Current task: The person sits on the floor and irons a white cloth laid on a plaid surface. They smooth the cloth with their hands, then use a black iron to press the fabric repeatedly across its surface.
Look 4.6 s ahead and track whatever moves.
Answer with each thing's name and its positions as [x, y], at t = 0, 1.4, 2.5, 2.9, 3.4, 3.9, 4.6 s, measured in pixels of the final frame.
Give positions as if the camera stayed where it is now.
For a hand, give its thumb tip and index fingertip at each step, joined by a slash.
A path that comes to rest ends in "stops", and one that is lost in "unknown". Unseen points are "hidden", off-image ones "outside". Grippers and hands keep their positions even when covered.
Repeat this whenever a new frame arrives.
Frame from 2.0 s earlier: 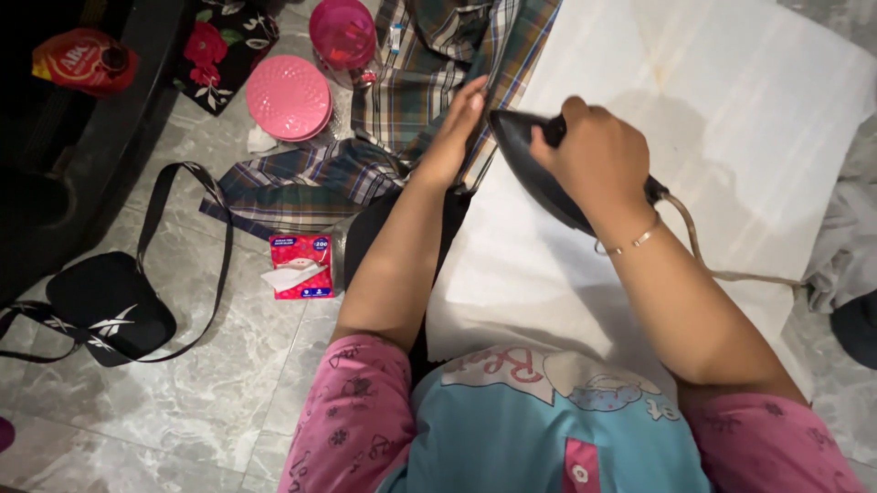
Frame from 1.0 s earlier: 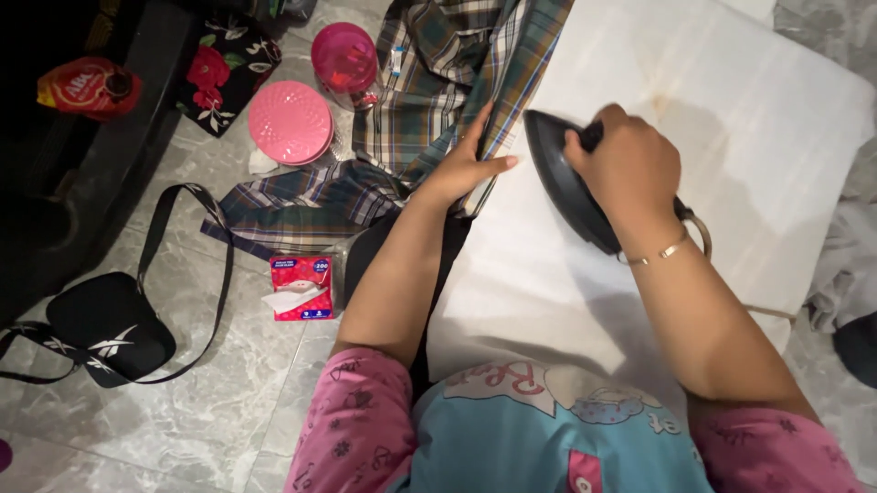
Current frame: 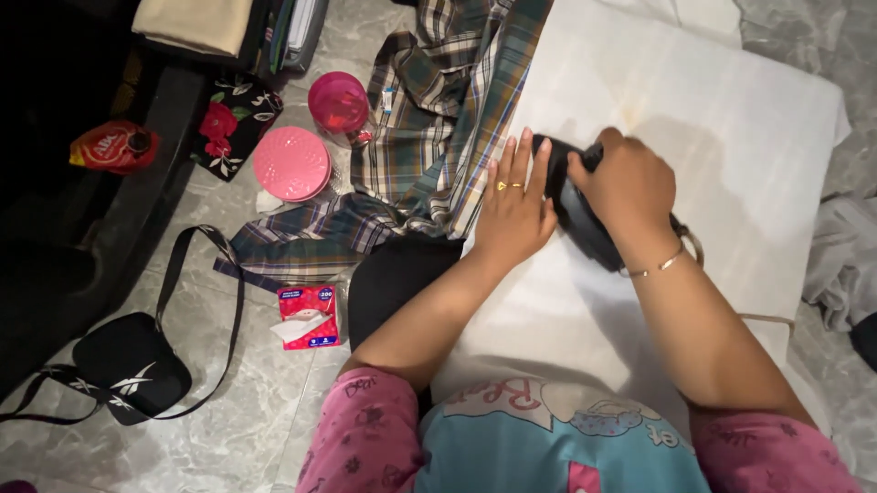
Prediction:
black clothes iron: [592, 203] [613, 132] [607, 31] [598, 80] [576, 176] [557, 244] [564, 196]
left hand: [549, 204]/[547, 146] [581, 226]/[543, 144] [581, 227]/[543, 144] [560, 205]/[546, 162] [454, 160]/[454, 152] [436, 153]/[451, 151] [511, 178]/[496, 133]
right hand: [573, 154]/[607, 153] [601, 86]/[628, 92] outside [573, 35]/[606, 18] [548, 145]/[574, 134] [526, 234]/[533, 209] [538, 159]/[571, 149]

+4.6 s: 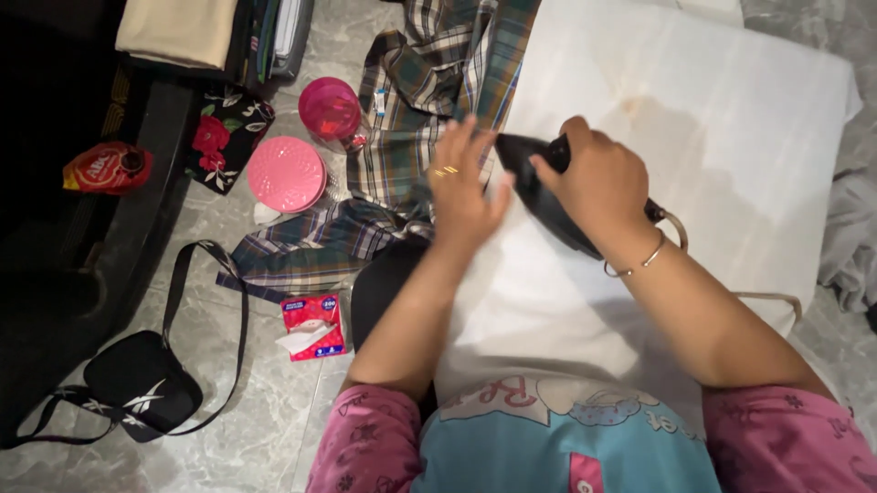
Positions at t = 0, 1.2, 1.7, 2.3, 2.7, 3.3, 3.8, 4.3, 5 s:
black clothes iron: [565, 192] [621, 20] [588, 120] [559, 237] [579, 273] [603, 181] [627, 85] [667, 19] [667, 101]
left hand: [509, 176]/[491, 131] [568, 211]/[533, 135] [488, 178]/[456, 123] [417, 157]/[440, 140] [436, 172]/[448, 149] [575, 212]/[541, 148] [574, 211]/[536, 145] [577, 206]/[536, 141] [568, 214]/[536, 149]
right hand: [536, 156]/[570, 143] outside [561, 70]/[598, 75] [521, 215]/[545, 200] [546, 256]/[569, 240] [583, 132]/[622, 129] [610, 29]/[652, 34] outside [661, 46]/[688, 50]

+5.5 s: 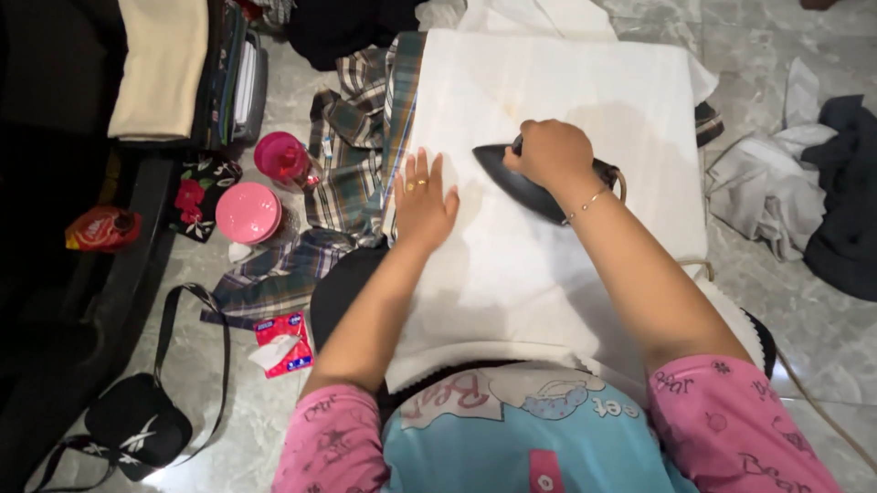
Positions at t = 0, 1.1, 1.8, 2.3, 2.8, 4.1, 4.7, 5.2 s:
black clothes iron: [539, 181] [593, 186] [609, 78] [616, 65] [605, 125] [648, 246] [653, 244] [651, 239]
left hand: [455, 190]/[436, 157] [493, 168]/[468, 128] [492, 168]/[468, 120] [491, 172]/[468, 124] [488, 169]/[466, 127] [486, 166]/[466, 132] [472, 187]/[451, 153] [557, 302]/[566, 236]
right hand: [509, 150]/[531, 141] [565, 152]/[592, 141] [598, 24]/[619, 35] outside/[620, 23] [595, 78]/[606, 100] [620, 224]/[628, 231] [631, 214]/[640, 224] [629, 206]/[643, 216]

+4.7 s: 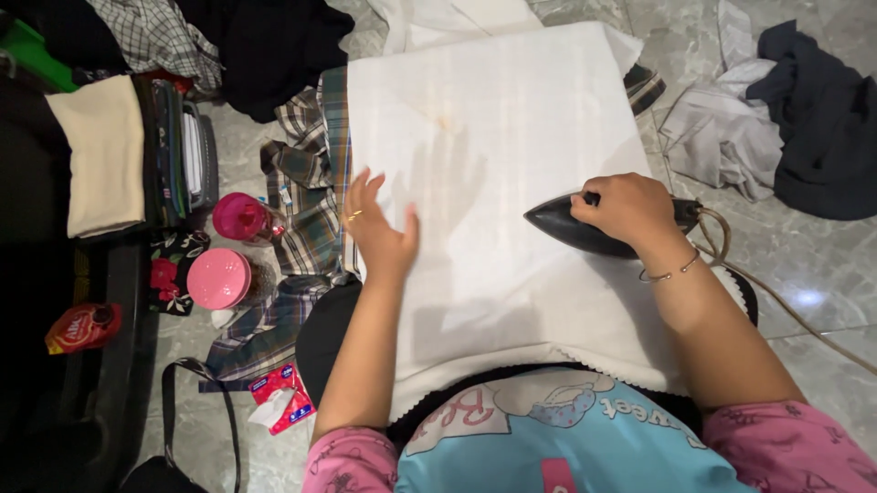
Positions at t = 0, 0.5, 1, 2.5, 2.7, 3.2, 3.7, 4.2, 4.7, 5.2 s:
black clothes iron: [603, 223] [600, 219] [606, 194] [586, 54] [593, 42] [608, 88] [630, 192] [631, 219] [630, 166] [622, 93]
left hand: [415, 208]/[385, 180] [526, 300]/[518, 234] [476, 327]/[479, 288] [373, 226]/[355, 202] [371, 226]/[354, 202] [371, 231]/[356, 205] [371, 235]/[355, 210] [392, 218]/[371, 190] [393, 218]/[372, 189] [392, 208]/[374, 183]
right hand: [573, 199]/[587, 205] [570, 192]/[589, 197] [584, 153]/[607, 160] outside/[592, 14] outside/[598, 2] [602, 33]/[610, 61] [608, 156]/[619, 172] [606, 194]/[623, 217] [619, 119]/[635, 136] [626, 28]/[634, 54]

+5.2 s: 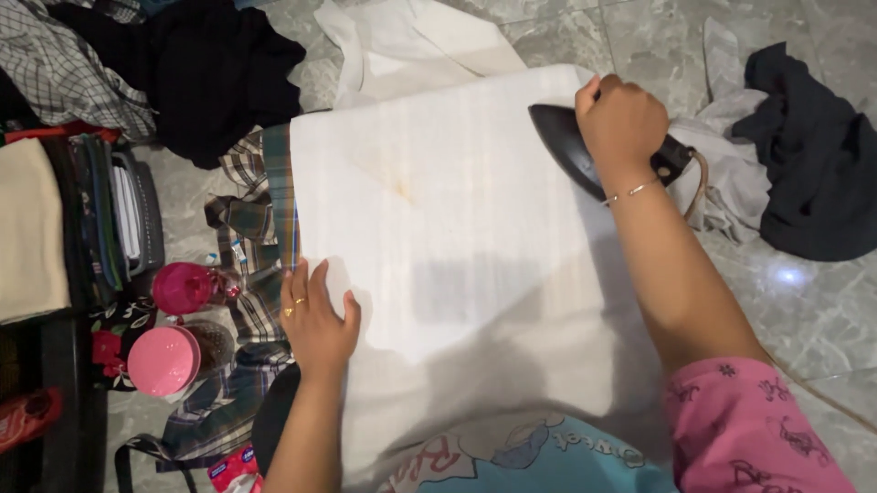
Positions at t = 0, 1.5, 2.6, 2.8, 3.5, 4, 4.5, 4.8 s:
black clothes iron: [596, 151] [602, 237] [582, 194] [572, 151] [559, 128] [563, 213] [565, 279] [561, 312]
right hand: [599, 82]/[608, 109] [580, 202]/[606, 206] [553, 144]/[592, 147] [552, 98]/[585, 103] [529, 100]/[559, 89] [532, 185]/[561, 182] [534, 260]/[565, 238] [530, 294]/[559, 272]

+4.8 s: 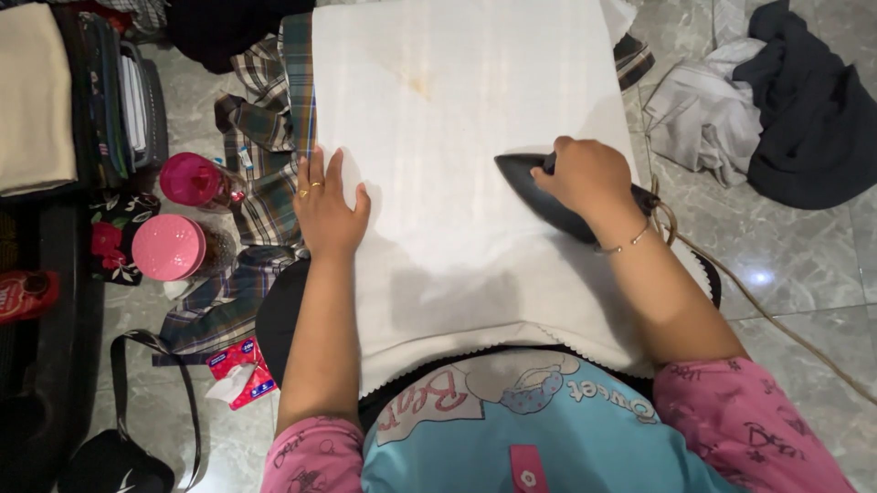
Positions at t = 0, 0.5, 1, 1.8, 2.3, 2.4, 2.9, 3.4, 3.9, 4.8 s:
black clothes iron: [565, 194] [556, 180] [554, 85] [544, 39] [544, 119] [542, 135] [544, 202] [538, 215] [535, 170] [514, 45]
right hand: [538, 173]/[566, 158] [530, 148]/[562, 142] [528, 27]/[565, 33] [519, 5]/outside [523, 91]/[541, 94] [515, 109]/[539, 96] [513, 189]/[535, 169] [510, 207]/[531, 190] [507, 126]/[538, 130] outside

